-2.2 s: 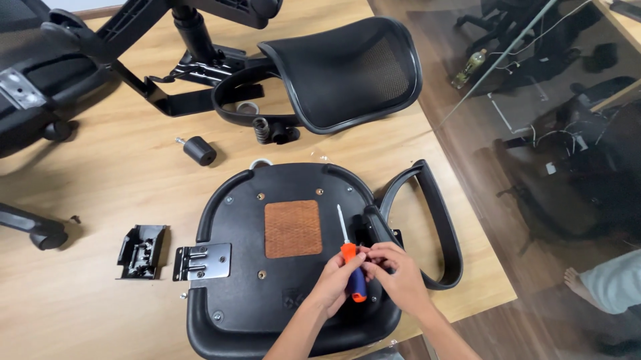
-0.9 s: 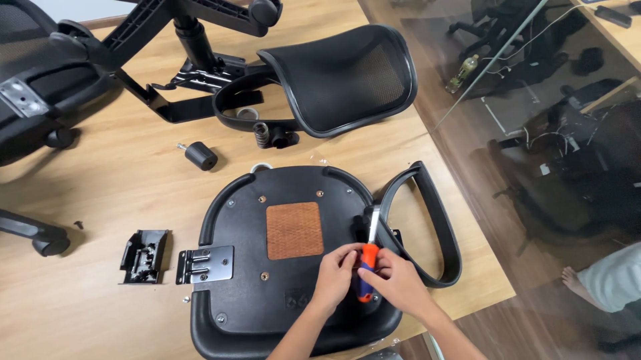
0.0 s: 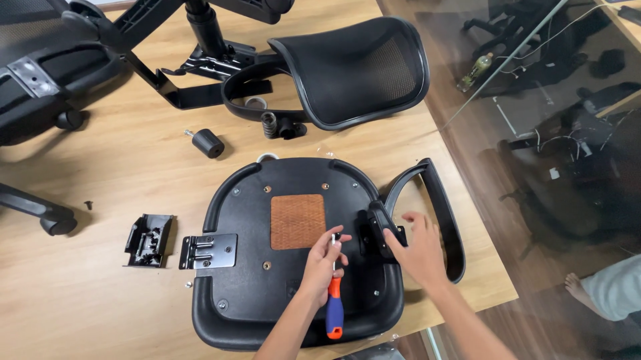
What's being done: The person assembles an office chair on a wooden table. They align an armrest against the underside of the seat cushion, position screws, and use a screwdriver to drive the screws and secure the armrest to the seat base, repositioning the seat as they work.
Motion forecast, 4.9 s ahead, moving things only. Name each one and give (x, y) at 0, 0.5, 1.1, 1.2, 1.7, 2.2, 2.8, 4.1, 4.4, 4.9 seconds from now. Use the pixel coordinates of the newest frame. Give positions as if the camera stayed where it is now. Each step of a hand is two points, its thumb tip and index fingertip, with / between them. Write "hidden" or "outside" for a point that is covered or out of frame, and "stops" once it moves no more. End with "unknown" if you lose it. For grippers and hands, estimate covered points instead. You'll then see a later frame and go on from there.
orange and blue screwdriver: (335, 295) (344, 302) (345, 293) (344, 292) (331, 290) (331, 297) (333, 290) (353, 302) (357, 304) (356, 307)
black loop armrest: (426, 212) (430, 217) (436, 237) (434, 236) (409, 238) (413, 241) (417, 259) (397, 253) (387, 257) (390, 258)
black chair seat cushion: (297, 252) (297, 252) (291, 251) (290, 251) (285, 249) (280, 256) (279, 251) (266, 257) stops
small black screw: (337, 236) (355, 248) (355, 228) (356, 227) (352, 220) (355, 232) (355, 225) (370, 228) hidden hidden
left hand: (338, 243)/(342, 228) (353, 253)/(360, 240) (351, 234)/(361, 217) (351, 232)/(361, 216) (344, 227)/(355, 208) (349, 237)/(362, 221) (352, 228)/(362, 213) (371, 233)/(381, 226) (372, 231)/(382, 226) (375, 233)/(386, 230)
right hand: (390, 232)/(405, 219) (387, 240)/(399, 232) (421, 221)/(411, 210) (420, 224)/(407, 206) (418, 235)/(401, 232) (410, 225)/(389, 231) (410, 229)/(390, 228) (380, 241)/(370, 239) (385, 243)/(371, 234) (390, 245)/(376, 239)

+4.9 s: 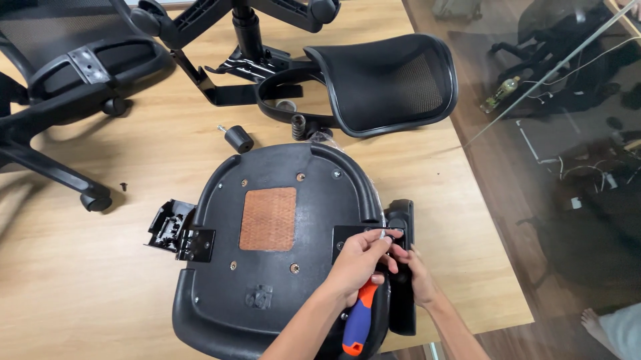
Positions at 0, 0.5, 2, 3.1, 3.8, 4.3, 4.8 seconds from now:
orange and blue screwdriver: (362, 308) (358, 291) (355, 224) (345, 258) (365, 238) (365, 234) (386, 233)
left hand: (388, 238)/(400, 236) (393, 236)/(405, 237) (359, 244)/(351, 220) (339, 275)/(340, 256) (368, 252)/(366, 227) (384, 239)/(363, 206) (388, 244)/(390, 209)
right hand: (404, 255)/(391, 247) (404, 260)/(396, 249) (397, 242)/(389, 252) (397, 243)/(389, 250) (396, 243)/(393, 261) (398, 246)/(395, 260) (395, 245)/(387, 251)

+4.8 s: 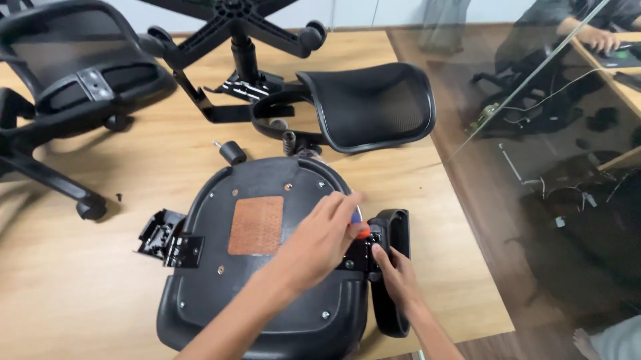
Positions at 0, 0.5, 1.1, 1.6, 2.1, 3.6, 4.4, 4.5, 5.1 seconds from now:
orange and blue screwdriver: (360, 224) (350, 213) (346, 204) (348, 202) (351, 220) (355, 221) (358, 213) (356, 224) (353, 220)
black loop armrest: (392, 270) (380, 270) (377, 263) (378, 266) (378, 265) (386, 267) (380, 271) stops
left hand: (362, 235)/(363, 202) (356, 220)/(346, 200) (355, 206)/(343, 189) (370, 217)/(355, 187) (365, 213)/(341, 197) (374, 254)/(381, 203) (365, 223)/(368, 198) (357, 230)/(370, 207) (351, 251)/(372, 211)
right hand: (376, 247)/(369, 253) (378, 241)/(371, 245) (374, 246)/(371, 242) (374, 247)/(367, 244) (373, 247)/(366, 243) (375, 248)/(372, 241) (375, 249)/(368, 249) (376, 250)/(369, 247) (373, 249)/(373, 230)

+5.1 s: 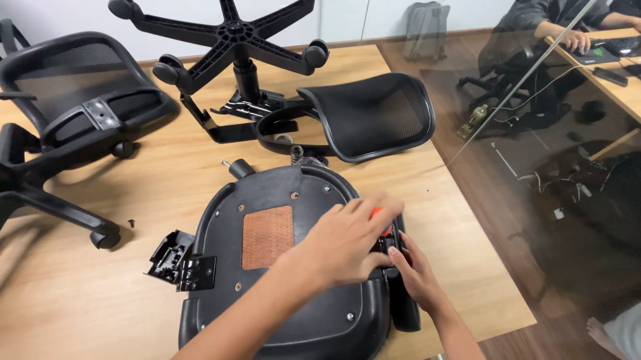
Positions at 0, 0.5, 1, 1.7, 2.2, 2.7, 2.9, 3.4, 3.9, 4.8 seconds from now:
orange and blue screwdriver: (382, 222) (380, 231) (376, 229) (370, 227) (374, 227) (368, 230) (363, 233) (265, 221) (124, 269) (139, 302)
black loop armrest: (403, 270) (403, 268) (402, 272) (399, 269) (400, 269) (397, 268) (396, 269) (380, 271) stops
left hand: (382, 253)/(400, 211) (356, 249)/(390, 222) (367, 250)/(401, 224) (379, 245)/(384, 201) (359, 246)/(383, 230) (376, 237)/(362, 218) (374, 248)/(366, 220) (256, 214)/(253, 220) (104, 280)/(112, 281) (135, 314)/(138, 302)
right hand: (393, 251)/(390, 233) (391, 250)/(392, 231) (389, 250)/(388, 228) (391, 252)/(392, 232) (394, 253)/(395, 233) (390, 252)/(390, 233) (391, 251)/(392, 232) (381, 250)/(390, 225) (202, 253)/(199, 240) (125, 267)/(126, 262)

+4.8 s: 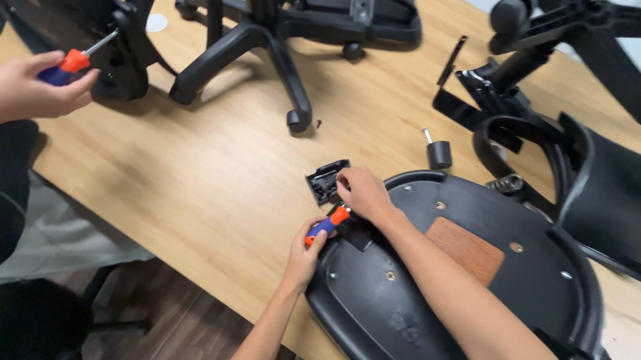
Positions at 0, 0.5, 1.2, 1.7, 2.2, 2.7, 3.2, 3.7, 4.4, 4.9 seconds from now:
orange and blue screwdriver: (330, 222) (327, 220) (464, 221) (635, 356) outside outside outside outside outside outside
small black screw: hidden hidden (510, 206) outside outside outside outside outside hidden hidden
left hand: (325, 231)/(328, 220) (323, 228)/(323, 217) (444, 214)/(453, 213) (634, 327)/(621, 335) (622, 357)/outside (598, 355)/outside (599, 356)/outside outside outside outside
right hand: (340, 184)/(341, 180) (326, 180)/(327, 176) (513, 197)/(515, 195) outside outside outside outside outside outside outside

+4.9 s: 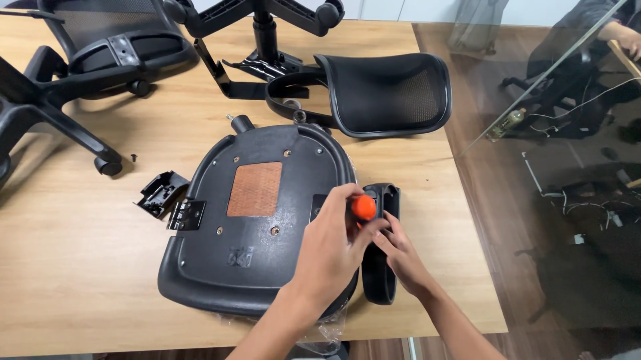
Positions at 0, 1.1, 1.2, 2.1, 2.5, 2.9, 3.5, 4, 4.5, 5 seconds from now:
orange and blue screwdriver: (365, 209) (357, 201) (360, 201) (359, 196) (367, 200) (360, 202) (345, 201) (354, 207) stops
left hand: (378, 219)/(362, 188) (371, 202)/(347, 193) (358, 217)/(360, 198) (374, 184)/(344, 178) (360, 220)/(381, 206) (358, 207)/(356, 190) (314, 213)/(347, 198) (338, 222)/(368, 203) (341, 206)/(360, 197) (335, 219)/(356, 202)
right hand: (376, 231)/(382, 212) (374, 227)/(376, 204) (374, 226)/(375, 204) (374, 223)/(370, 199) stops

